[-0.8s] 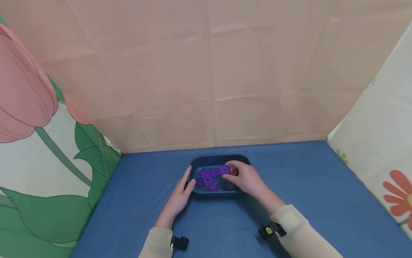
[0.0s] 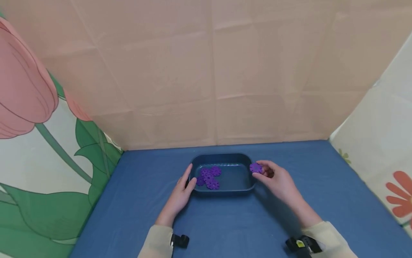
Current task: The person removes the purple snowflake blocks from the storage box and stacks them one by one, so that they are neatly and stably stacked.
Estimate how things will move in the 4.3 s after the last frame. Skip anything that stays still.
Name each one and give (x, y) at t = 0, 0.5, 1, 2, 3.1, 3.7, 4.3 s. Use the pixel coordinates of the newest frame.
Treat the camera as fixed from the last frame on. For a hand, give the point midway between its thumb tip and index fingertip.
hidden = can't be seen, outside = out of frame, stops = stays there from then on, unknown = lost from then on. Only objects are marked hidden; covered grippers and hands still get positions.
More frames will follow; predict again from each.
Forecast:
purple snowflake block: (256, 168) (274, 172) (274, 176) stops
right hand: (263, 169) (282, 172) (281, 176) (278, 169) (225, 170) (221, 177) (220, 184)

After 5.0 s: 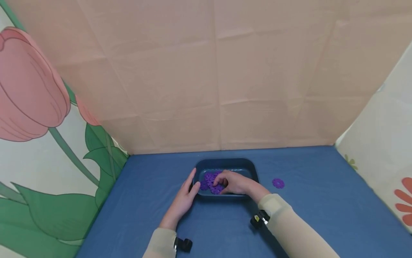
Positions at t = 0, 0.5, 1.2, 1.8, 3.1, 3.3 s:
purple snowflake block: (217, 188) (218, 186) (218, 184) (218, 183) (217, 176) (220, 172)
right hand: (225, 190) (225, 187) (225, 185) (225, 185) (223, 175) (224, 171)

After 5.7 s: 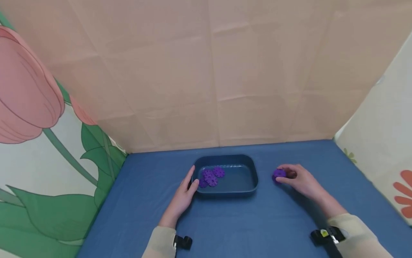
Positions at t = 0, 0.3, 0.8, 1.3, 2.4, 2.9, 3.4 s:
right hand: (285, 174) (284, 177) (284, 178) (285, 178) (264, 163) (236, 165) (226, 169)

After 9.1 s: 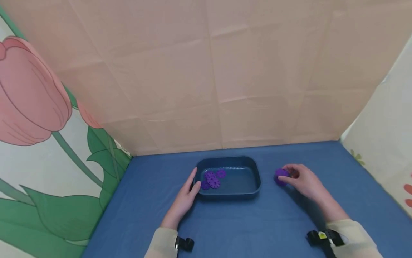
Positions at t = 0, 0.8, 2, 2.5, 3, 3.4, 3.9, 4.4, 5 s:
right hand: (289, 174) (288, 180) (289, 178) (262, 166) (238, 168) (229, 169) (229, 172) (229, 175) (229, 177)

